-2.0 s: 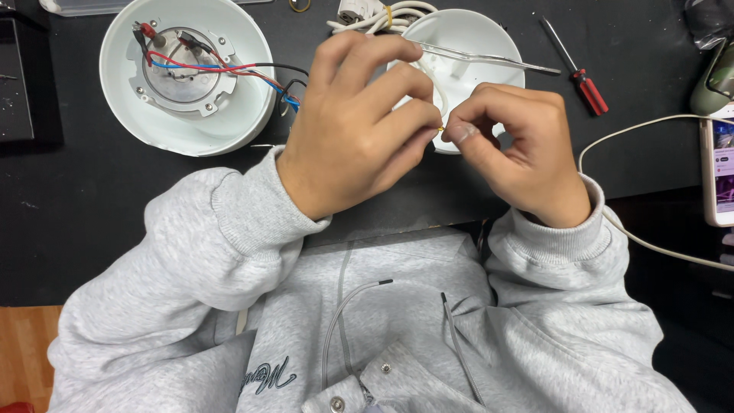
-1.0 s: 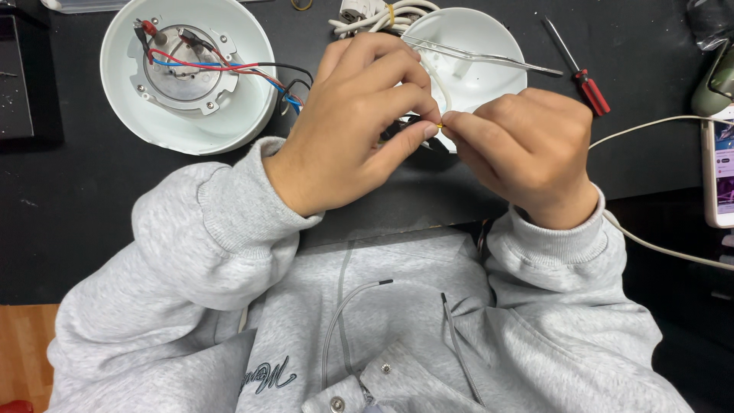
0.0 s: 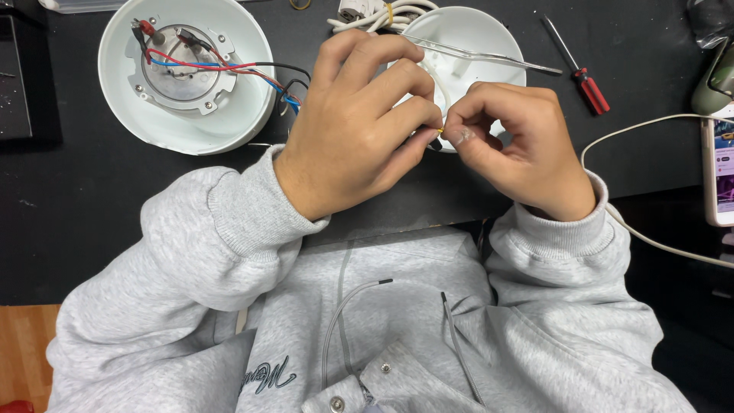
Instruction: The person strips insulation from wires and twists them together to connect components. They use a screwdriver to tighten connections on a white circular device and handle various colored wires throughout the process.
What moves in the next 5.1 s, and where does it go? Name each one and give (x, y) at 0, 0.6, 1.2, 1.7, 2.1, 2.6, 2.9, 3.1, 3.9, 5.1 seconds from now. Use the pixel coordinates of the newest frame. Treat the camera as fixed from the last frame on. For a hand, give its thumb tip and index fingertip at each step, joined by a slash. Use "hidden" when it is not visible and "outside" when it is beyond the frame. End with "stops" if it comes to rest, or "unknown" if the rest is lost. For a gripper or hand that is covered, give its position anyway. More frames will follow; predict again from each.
bundle of colored wires with yellow leads: (437, 133) (429, 132) (426, 137) (435, 135) (425, 141) (424, 142) (425, 143) (425, 143) (397, 138) (379, 152)
left hand: (438, 118)/(425, 119) (432, 132)/(423, 130) (429, 137)/(423, 136) (436, 114)/(413, 120) (426, 139)/(417, 130) (420, 142)/(420, 140) (423, 144)/(422, 139) (427, 148)/(421, 137) (318, 69)/(319, 71) (325, 94)/(327, 101)
right hand: (448, 123)/(453, 137) (435, 135)/(451, 125) (443, 131)/(444, 131) (442, 130)/(448, 142) (434, 131)/(444, 132) (433, 141)/(448, 121) (433, 137)/(444, 126) (440, 131)/(444, 132) (446, 126)/(447, 137) (419, 138)/(421, 149)

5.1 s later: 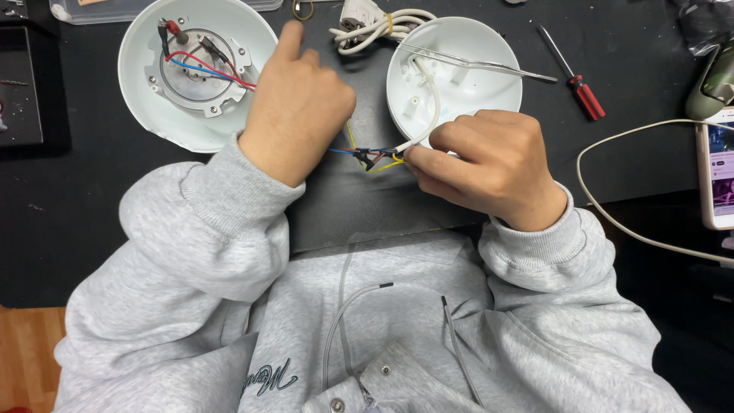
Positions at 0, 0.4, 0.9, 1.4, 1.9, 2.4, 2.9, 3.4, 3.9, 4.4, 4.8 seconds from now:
bundle of colored wires with yellow leads: (378, 156) (385, 151) (401, 143) stops
small black insulating sleeve: hidden hidden (401, 120) (431, 145) (433, 145) (433, 150) (432, 149) (433, 147) (450, 145) (485, 150) (466, 147)
left hand: (326, 100)/(328, 107) (366, 80)/(359, 86) (394, 111)/(390, 116) (418, 131)/(421, 137) (427, 142)/(424, 143) (423, 140)/(424, 146) (423, 143)/(422, 144) (426, 145)/(423, 145) (427, 145)/(424, 139) stops
right hand: (418, 142)/(420, 153) (424, 133)/(420, 147) (416, 133)/(416, 141) (436, 130)/(438, 130) (449, 133)/(442, 132) (439, 139)/(441, 134) (438, 154)/(441, 137) (433, 154)/(446, 133) (450, 138)/(461, 139) (490, 145)/(503, 142) (454, 142)/(468, 135)

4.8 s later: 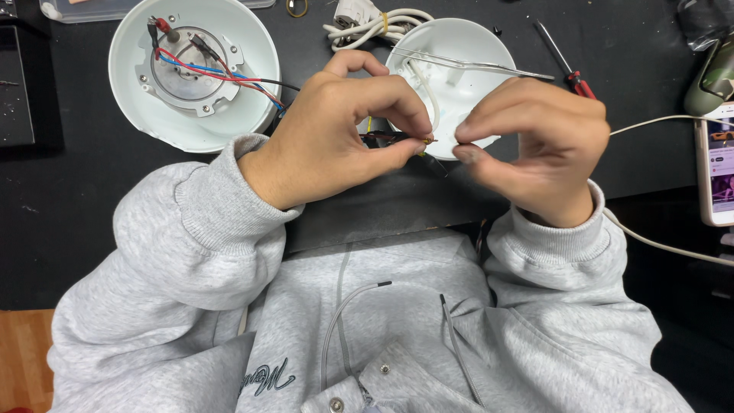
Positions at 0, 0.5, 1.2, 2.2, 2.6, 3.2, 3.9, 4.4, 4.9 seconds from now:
bundle of colored wires with yellow leads: (399, 140) (398, 139) (399, 140) (400, 141) (402, 144) (407, 153) (405, 146) (413, 127) (411, 125)
small black insulating sleeve: (463, 143) (441, 142) (442, 143) (434, 142) (430, 146) (426, 147) hidden hidden (443, 116)
left hand: (423, 143)/(420, 136) (424, 144)/(424, 129) (423, 142)/(427, 128) (421, 147)/(417, 128) (414, 146)/(409, 131) (411, 139)/(403, 134) (423, 138)/(401, 117) (441, 149)/(424, 119) (431, 123)/(425, 123)
right hand: (451, 138)/(465, 131) (442, 140)/(444, 135) (433, 149)/(445, 134) (437, 142)/(440, 141) (436, 134)/(436, 143) (439, 120)/(431, 140) (430, 115)/(432, 130) (456, 95)/(448, 115) (452, 106)/(447, 104)

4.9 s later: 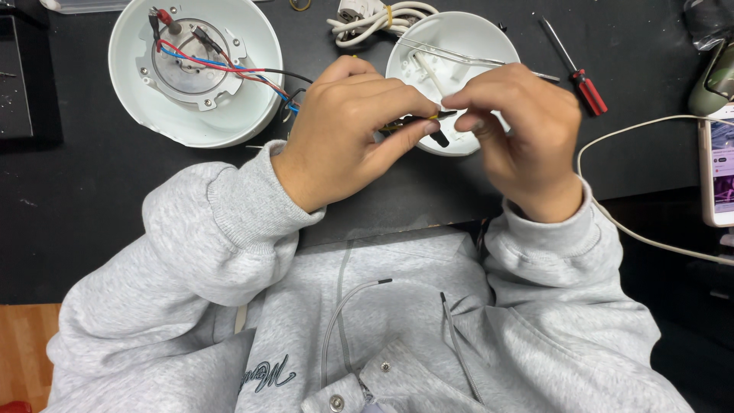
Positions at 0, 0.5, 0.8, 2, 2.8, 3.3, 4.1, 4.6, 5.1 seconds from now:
bundle of colored wires with yellow leads: (415, 122) (432, 123) (430, 129) (414, 118) (417, 123) (423, 131) (424, 135) (424, 137) (414, 131)
small black insulating sleeve: (447, 114) (446, 122) (444, 126) (440, 109) (435, 119) (434, 126) (438, 131) (434, 131) (431, 124)
left hand: (436, 121)/(430, 120) (434, 120)/(425, 123) (431, 119)/(423, 125) (430, 115)/(433, 115) (429, 118)/(437, 115) (430, 124)/(438, 125) (432, 129)/(443, 127) (430, 131)/(436, 132) (430, 130)/(435, 127)
right hand: (457, 103)/(452, 101) (429, 124)/(443, 114) (430, 125)/(444, 122) (436, 101)/(440, 95) (439, 109)/(441, 119) (432, 114)/(435, 122) (434, 131)/(443, 131) (441, 126)/(442, 130) (444, 115)/(437, 120)

